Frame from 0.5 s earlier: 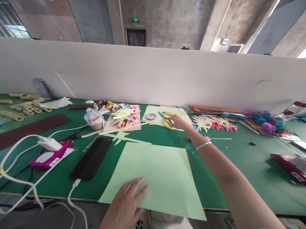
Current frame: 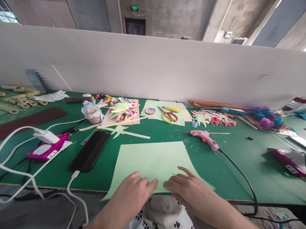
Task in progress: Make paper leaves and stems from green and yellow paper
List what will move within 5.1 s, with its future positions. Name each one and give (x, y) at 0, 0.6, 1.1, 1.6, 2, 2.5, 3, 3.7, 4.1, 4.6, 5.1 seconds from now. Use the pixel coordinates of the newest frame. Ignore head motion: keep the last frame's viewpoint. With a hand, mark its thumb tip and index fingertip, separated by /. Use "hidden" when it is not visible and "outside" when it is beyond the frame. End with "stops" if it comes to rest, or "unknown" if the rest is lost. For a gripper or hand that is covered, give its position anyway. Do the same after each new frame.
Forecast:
light green paper sheet: (154, 165) (155, 168) (158, 168) (157, 168) (158, 168) (152, 164) (148, 163) (148, 161) (147, 162) stops
left hand: (146, 190)/(156, 184) (137, 166)/(140, 159) (152, 163)/(150, 152) (154, 156)/(141, 161) (157, 152)/(147, 158) (148, 148)/(137, 155) (153, 146)/(146, 151) (158, 140)/(143, 148) (153, 139)/(141, 150) (153, 142)/(141, 153) (152, 143)/(143, 153)
right hand: (175, 196)/(166, 191) (173, 157)/(173, 160) (169, 155)/(173, 158) (167, 152)/(167, 150) (167, 150)/(169, 154) (180, 142)/(181, 144) (181, 135)/(187, 142) (175, 135)/(183, 146) (183, 135)/(191, 149) (183, 136)/(194, 151) (188, 137)/(196, 152)

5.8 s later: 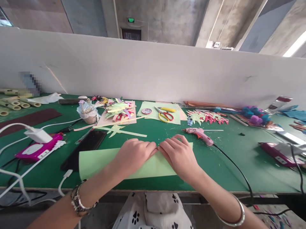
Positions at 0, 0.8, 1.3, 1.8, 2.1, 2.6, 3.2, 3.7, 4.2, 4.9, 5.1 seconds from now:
light green paper sheet: (143, 163) (163, 164) (162, 163) (158, 161) (159, 162) (158, 163) (155, 158) (159, 162) (163, 161) (156, 158) (155, 158)
left hand: (157, 149)/(148, 155) (153, 151)/(145, 156) (148, 151)/(141, 157) (137, 147)/(136, 150) (154, 166)/(157, 152) (150, 169)/(152, 152) (131, 147)/(120, 158) (132, 147)/(123, 161) (133, 145)/(122, 160) (134, 144)/(135, 136) (140, 146)/(140, 149)
right hand: (161, 146)/(162, 151) (167, 147)/(169, 155) (163, 148)/(166, 155) (160, 147)/(163, 154) (158, 147)/(160, 152) (157, 148)/(161, 153) (154, 144)/(156, 146) (143, 143)/(147, 151) (146, 141)/(152, 151) (149, 144)/(156, 151) (148, 147)/(156, 154)

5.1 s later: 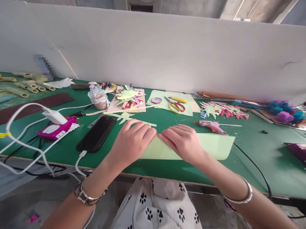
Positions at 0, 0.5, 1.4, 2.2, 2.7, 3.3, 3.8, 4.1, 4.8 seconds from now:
light green paper sheet: (167, 147) (162, 148) (161, 145) (161, 147) (161, 147) (159, 146) (163, 144) (162, 147) (161, 147)
left hand: (152, 133)/(151, 136) (145, 133)/(140, 138) (154, 133)/(152, 137) (157, 139)/(160, 139) (145, 153)/(153, 139) (137, 155)/(143, 136) (137, 155)/(143, 136) (137, 155)/(143, 135) (151, 160)/(155, 143)
right hand: (161, 134)/(169, 142) (174, 135)/(180, 141) (168, 133)/(169, 137) (168, 135)/(169, 138) (168, 135)/(170, 138) (164, 140)/(158, 137) (144, 183)/(143, 153) (178, 185)/(170, 156) (189, 170)/(181, 158)

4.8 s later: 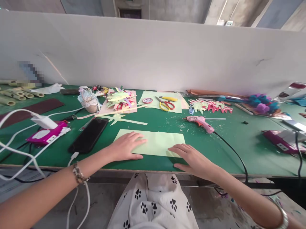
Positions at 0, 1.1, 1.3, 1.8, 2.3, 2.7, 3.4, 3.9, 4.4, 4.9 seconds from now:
light green paper sheet: (151, 144) (142, 141) (144, 147) (170, 144) (143, 154) (146, 156) (130, 155) (146, 159) (177, 149) (155, 149)
left hand: (141, 156)/(145, 141) (154, 127)/(150, 132) (147, 125)/(143, 133) (97, 115)/(97, 121) (142, 142)/(136, 146) (147, 139)/(138, 148) (128, 139)/(124, 147) (143, 139)/(137, 147) (102, 131)/(99, 139) (153, 135)/(150, 141)
right hand: (176, 162)/(169, 152) (160, 131)/(165, 137) (159, 131)/(164, 137) (184, 130)/(187, 136) (162, 139)/(164, 144) (154, 137)/(157, 144) (173, 134)/(170, 133) (151, 142)/(158, 149) (193, 137)/(198, 144) (176, 135)/(174, 138)

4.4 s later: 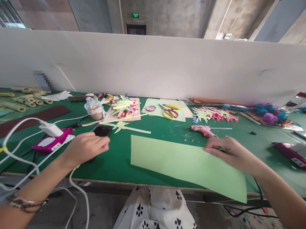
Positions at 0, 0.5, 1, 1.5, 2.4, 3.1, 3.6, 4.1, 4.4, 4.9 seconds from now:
light green paper sheet: (184, 162) (161, 162) (153, 163) (145, 165) (162, 167) (162, 162) (156, 166) (156, 161) (152, 162) (158, 157)
left hand: (108, 141)/(105, 149) (159, 147)/(156, 152) (151, 145)/(149, 153) (145, 147)/(142, 153) (131, 143)/(128, 152) (136, 178)/(144, 152) (131, 185)/(140, 161) (125, 161)/(128, 164) (124, 160)/(133, 146) (131, 145)/(121, 151)
right hand: (201, 150)/(207, 157) (184, 148)/(182, 150) (191, 146)/(191, 152) (183, 145)/(183, 149) (183, 154)/(189, 162) (173, 155)/(172, 147) (174, 187)/(166, 164) (176, 170)/(177, 179) (174, 165)/(177, 172) (167, 160)/(162, 148)

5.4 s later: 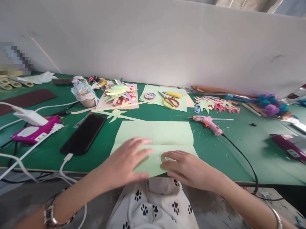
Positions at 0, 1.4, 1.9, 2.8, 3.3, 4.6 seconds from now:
light green paper sheet: (155, 146) (155, 139) stops
left hand: (148, 170)/(152, 150) (143, 142)/(139, 148) (145, 151)/(143, 148) (131, 148)/(128, 146) (142, 173)/(147, 154) (142, 190)/(148, 157)
right hand: (169, 173)/(164, 171) (166, 143)/(170, 149) (169, 142)/(170, 146) (153, 145)/(156, 150) stops

